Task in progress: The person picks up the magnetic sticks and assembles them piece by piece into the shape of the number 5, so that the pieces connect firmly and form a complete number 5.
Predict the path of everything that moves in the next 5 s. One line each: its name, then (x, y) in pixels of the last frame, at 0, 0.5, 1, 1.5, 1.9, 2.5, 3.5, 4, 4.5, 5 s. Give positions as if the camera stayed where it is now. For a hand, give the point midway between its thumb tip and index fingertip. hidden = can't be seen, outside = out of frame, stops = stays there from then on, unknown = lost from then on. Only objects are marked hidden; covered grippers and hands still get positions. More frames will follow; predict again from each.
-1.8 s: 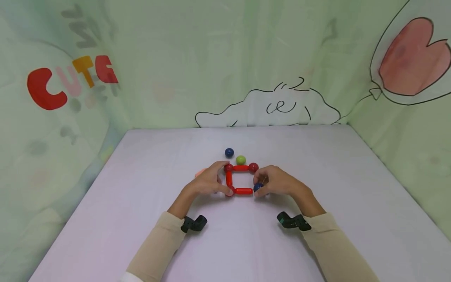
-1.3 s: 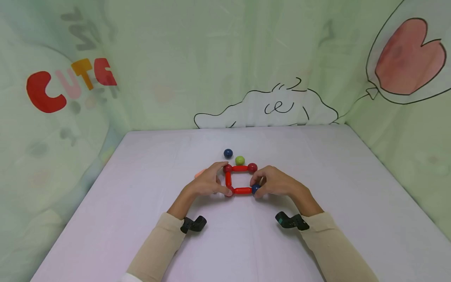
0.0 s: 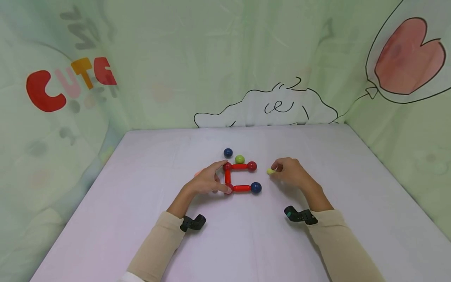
yellow-green magnetic stick: (273, 171) (273, 181) (271, 189) (262, 199) stops
left hand: (240, 175) (240, 175) (240, 175) (241, 175) (240, 175) (241, 175) (219, 171) (230, 155) (251, 155) (254, 160)
right hand: (281, 173) (280, 179) (275, 185) (265, 190) (264, 191) (266, 184) (262, 173) stops

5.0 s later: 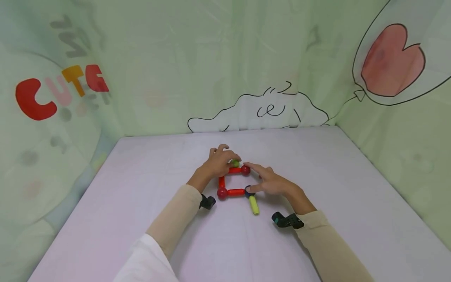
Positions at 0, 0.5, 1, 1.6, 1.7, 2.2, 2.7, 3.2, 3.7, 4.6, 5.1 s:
lime green magnetic ball: (235, 164) (235, 160) (235, 165) (243, 195) (246, 201) (254, 218) stops
left hand: (248, 163) (249, 160) (247, 165) (255, 195) (258, 201) (267, 219) (270, 220) (269, 219) (266, 217) (237, 178) (220, 167)

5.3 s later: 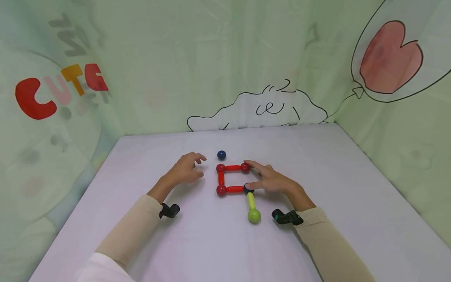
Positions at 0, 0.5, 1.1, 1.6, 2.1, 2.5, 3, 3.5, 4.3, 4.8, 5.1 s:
peach pink magnetic stick: hidden (198, 175) (198, 176) (206, 175) (218, 185) (228, 199) (239, 210) (242, 213) (239, 216) stops
left hand: (215, 167) (209, 176) (209, 178) (219, 178) (231, 188) (242, 201) (251, 212) (253, 214) (250, 204) (243, 187) (240, 174)

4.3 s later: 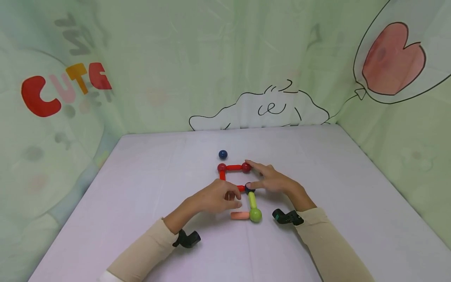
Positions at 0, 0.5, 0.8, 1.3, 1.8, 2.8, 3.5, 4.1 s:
dark blue magnetic ball: (223, 155) (223, 155) (223, 155) (223, 155) (222, 154) (208, 162) (209, 185) (216, 206)
left hand: (251, 204) (244, 186) (241, 173) (237, 159) (237, 154) (222, 164) (223, 189) (230, 209)

